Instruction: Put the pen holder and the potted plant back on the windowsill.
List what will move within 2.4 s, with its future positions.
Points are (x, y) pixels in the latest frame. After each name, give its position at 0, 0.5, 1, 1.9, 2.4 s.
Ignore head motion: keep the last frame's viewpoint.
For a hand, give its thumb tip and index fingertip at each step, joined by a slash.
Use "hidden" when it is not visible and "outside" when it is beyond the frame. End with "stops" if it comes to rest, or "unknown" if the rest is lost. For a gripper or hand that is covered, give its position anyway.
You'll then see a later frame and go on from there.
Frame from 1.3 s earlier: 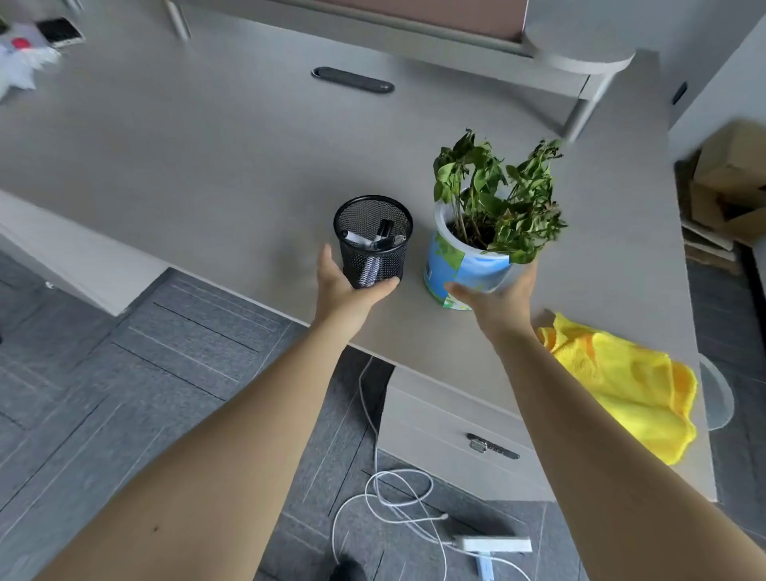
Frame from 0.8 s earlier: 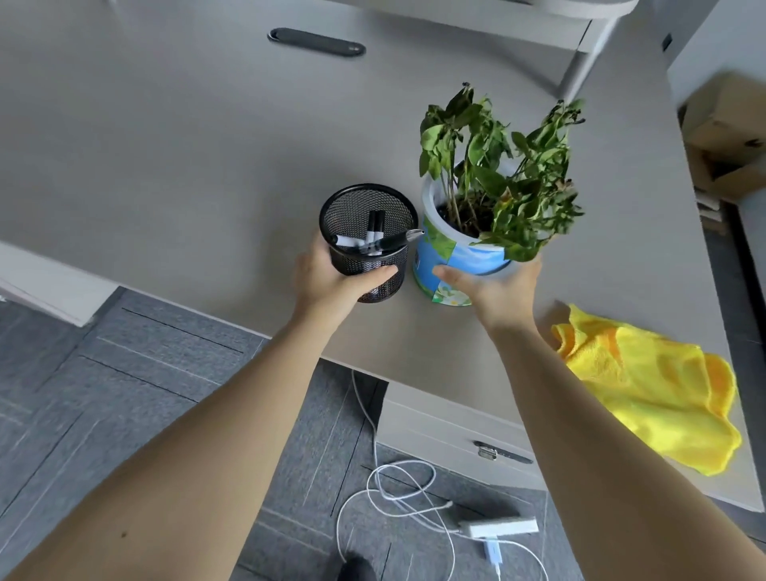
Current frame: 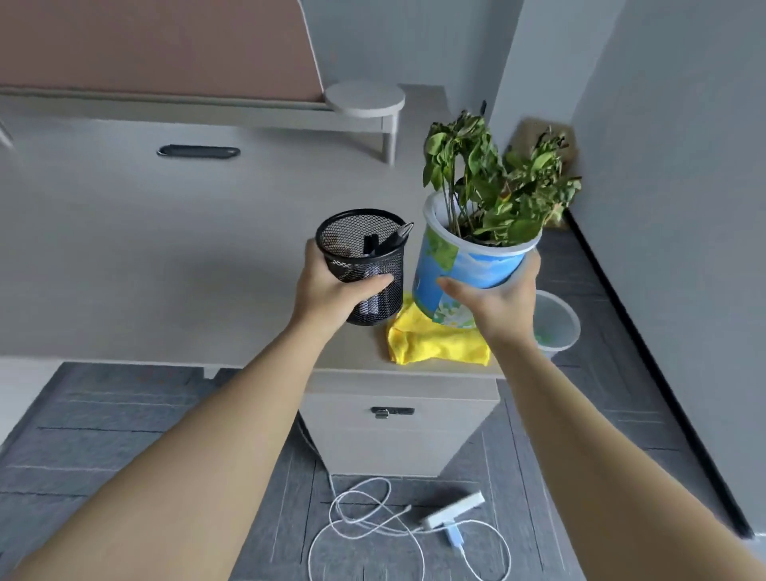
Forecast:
black mesh pen holder: (364, 266) (731, 263) outside hidden outside
potted plant in blue pot: (478, 248) outside outside hidden hidden
left hand: (392, 280)/(351, 245) outside/(706, 230) outside unknown
right hand: (437, 281)/(497, 241) outside outside unknown

